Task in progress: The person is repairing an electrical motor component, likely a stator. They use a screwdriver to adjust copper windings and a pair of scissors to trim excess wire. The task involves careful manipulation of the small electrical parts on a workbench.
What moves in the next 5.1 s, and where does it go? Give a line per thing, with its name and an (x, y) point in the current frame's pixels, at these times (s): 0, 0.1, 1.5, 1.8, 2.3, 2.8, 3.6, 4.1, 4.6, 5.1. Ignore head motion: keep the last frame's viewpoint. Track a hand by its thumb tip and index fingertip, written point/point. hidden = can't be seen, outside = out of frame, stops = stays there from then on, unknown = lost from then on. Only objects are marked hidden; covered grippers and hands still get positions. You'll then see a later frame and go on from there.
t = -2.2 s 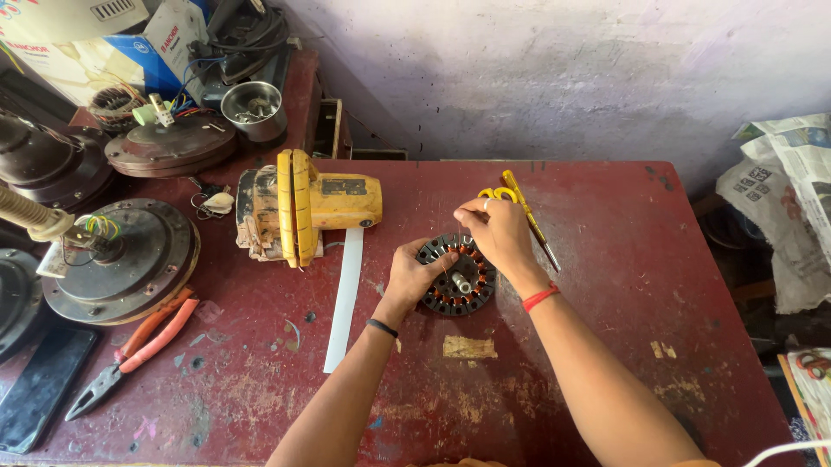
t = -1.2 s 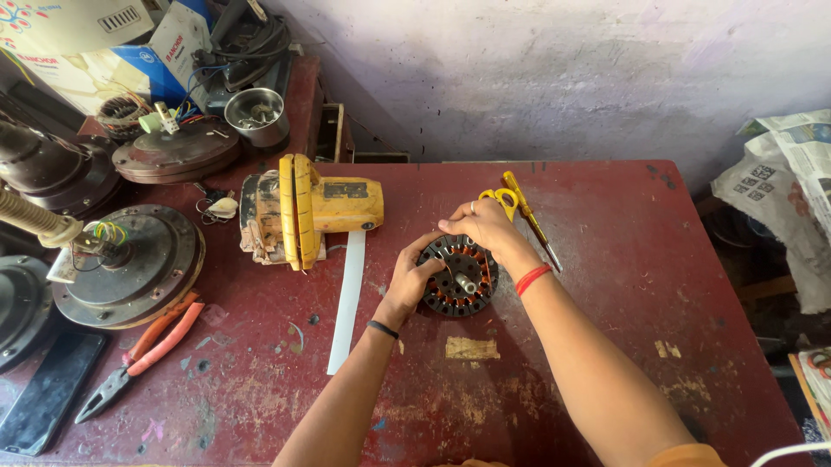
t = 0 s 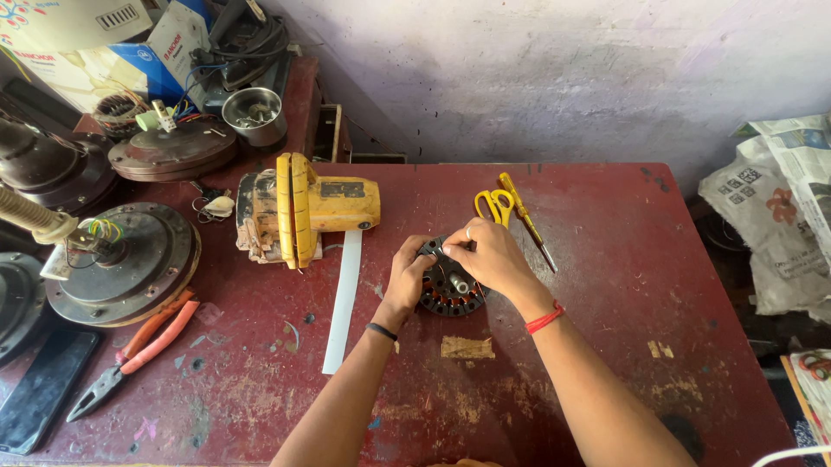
left hand: (430, 256)/(437, 247) (429, 254)/(438, 248) (431, 240)/(443, 248) (447, 252)/(442, 246) (454, 258)/(439, 251) (452, 257)/(437, 230) (431, 247)/(441, 241) (421, 255)/(435, 227) (434, 248)/(439, 238) (431, 250)/(434, 237)
right hand: (447, 250)/(448, 246) (448, 251)/(448, 247) (449, 265)/(444, 252) (454, 271)/(457, 268) (461, 223)/(463, 220) (443, 230)/(440, 229) (460, 229)/(453, 227) (450, 270)/(438, 254) (446, 281)/(465, 297) (488, 287)/(480, 276)

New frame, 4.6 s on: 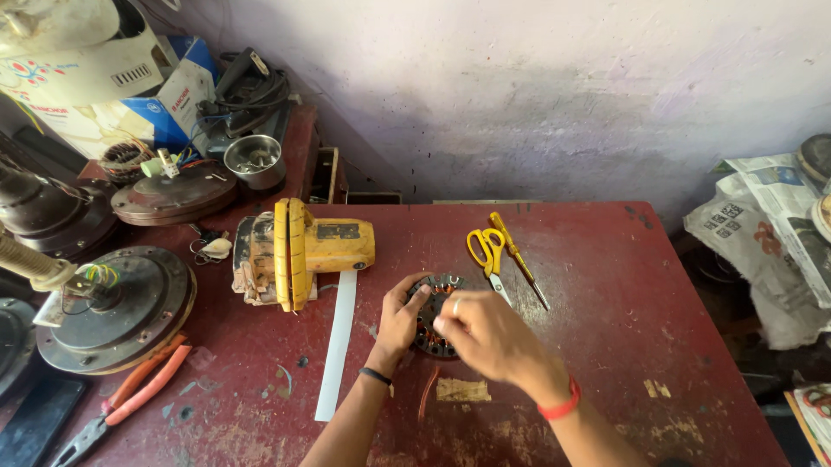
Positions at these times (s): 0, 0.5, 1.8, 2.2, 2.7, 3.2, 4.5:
round motor stator with copper windings and shaft: (440, 317) (442, 319) (458, 316) (458, 316) (457, 315) (451, 318) (444, 307)
yellow-handled screwdriver: (517, 258) (517, 258) (508, 238) (503, 230) (471, 226) (502, 258) (498, 265)
left hand: (427, 286)/(432, 276) (425, 289)/(427, 275) (456, 295)/(449, 274) (455, 294)/(449, 274) (456, 294)/(449, 272) (452, 289)/(448, 276) (450, 318)/(439, 298)
right hand: (439, 322)/(458, 338) (481, 328)/(473, 316) (506, 267)/(504, 269) (478, 252)/(480, 252) (464, 259)/(461, 260) (472, 276)/(469, 277) (467, 283)/(467, 287)

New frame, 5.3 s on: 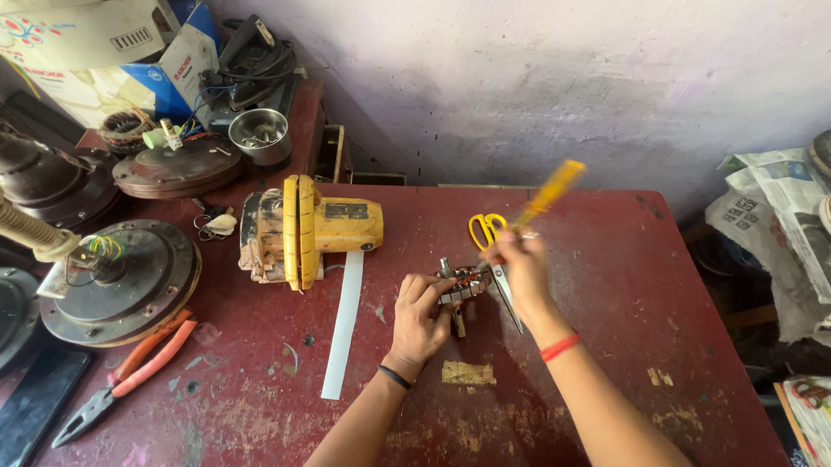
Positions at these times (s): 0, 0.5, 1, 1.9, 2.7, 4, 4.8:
yellow-handled screwdriver: (526, 218) (545, 270) (537, 273) stops
left hand: (455, 303)/(452, 279) (453, 305)/(452, 274) (445, 327)/(425, 266) (452, 322)/(448, 318) (440, 309)/(443, 322) (449, 292)/(459, 329) (457, 298)/(463, 332)
right hand: (504, 234)/(498, 240) (542, 295)/(548, 296) (469, 304)/(467, 290) (478, 297)/(478, 291) (472, 324)/(457, 304) (477, 300)/(468, 278) (473, 304)/(467, 273)

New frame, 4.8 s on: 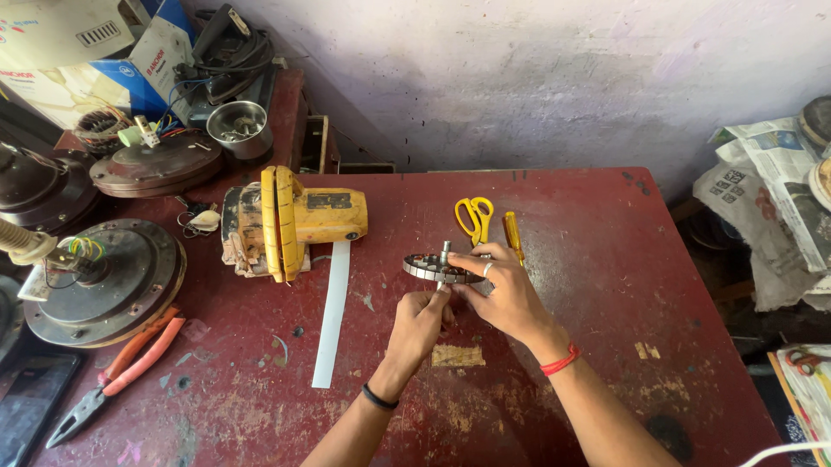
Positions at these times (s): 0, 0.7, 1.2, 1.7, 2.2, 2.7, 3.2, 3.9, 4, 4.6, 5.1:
left hand: (444, 285)/(450, 319) (437, 288)/(442, 319) (423, 305)/(431, 330) (418, 318)/(430, 320) (425, 334)/(403, 352) (440, 287)/(444, 263) (431, 286)/(444, 266) (424, 298)/(430, 248) (411, 301)/(409, 256) (428, 375)/(439, 384) (444, 310)/(442, 311)
right hand: (459, 290)/(452, 260) (447, 288)/(445, 260) (444, 289)/(445, 265) (445, 288)/(447, 265) (443, 288)/(443, 264) (500, 275)/(493, 252) (525, 287)/(530, 273) (445, 302)/(443, 276) (447, 287)/(442, 272) stops

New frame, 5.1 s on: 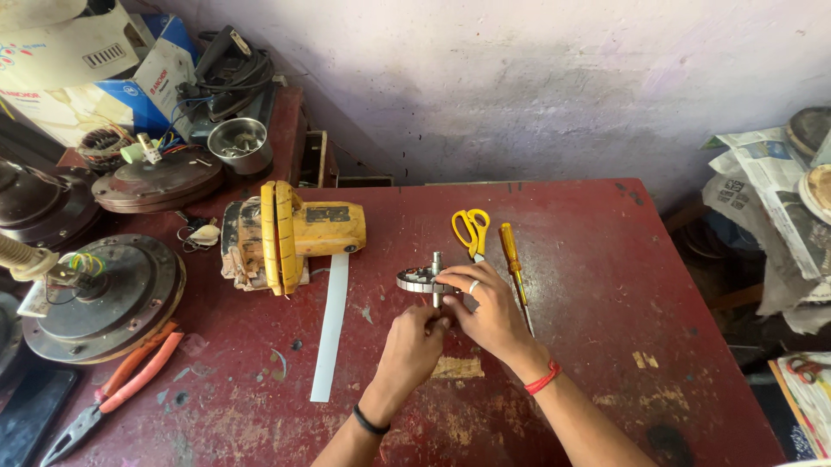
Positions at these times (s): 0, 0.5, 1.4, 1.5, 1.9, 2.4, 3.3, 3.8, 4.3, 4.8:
left hand: (443, 320)/(441, 322) (432, 353)/(445, 365) (436, 293)/(444, 304) (438, 294)/(444, 304) (441, 305)/(441, 303) (439, 303)/(446, 314) (438, 297)/(444, 316) (431, 316)/(438, 305) (425, 329)/(434, 314) (426, 332)/(431, 320)
right hand: (448, 301)/(440, 279) (443, 323)/(444, 316) (458, 301)/(452, 288) (457, 302)/(450, 287) (452, 302)/(447, 280) (451, 302)/(445, 279) (449, 301)/(447, 279) (446, 301)/(445, 278) (445, 301)/(446, 279) (439, 293)/(444, 277)

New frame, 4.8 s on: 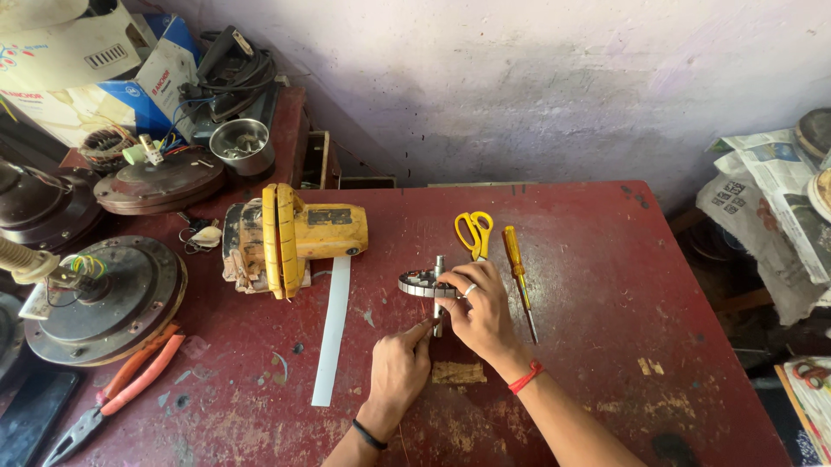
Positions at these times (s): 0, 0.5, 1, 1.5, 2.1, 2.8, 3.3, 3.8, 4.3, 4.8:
thin copper wire strand: hidden hidden hidden hidden hidden hidden (448, 379) (445, 369) (457, 360) (471, 351)
left hand: (424, 334)/(429, 321) (416, 307)/(403, 281) (428, 300)/(430, 279) (415, 295)/(428, 279) (426, 299)/(428, 272) (434, 304)/(430, 273) (438, 303)/(425, 275) (438, 300)/(425, 279) stops
right hand: (437, 294)/(442, 278) (439, 300)/(445, 274) (442, 301)/(443, 279) (435, 298)/(442, 277) (455, 304)/(457, 291) (447, 317)/(444, 312) (447, 336)/(451, 326) (435, 348)/(440, 341) (473, 338)/(480, 326) (476, 288)/(471, 275)

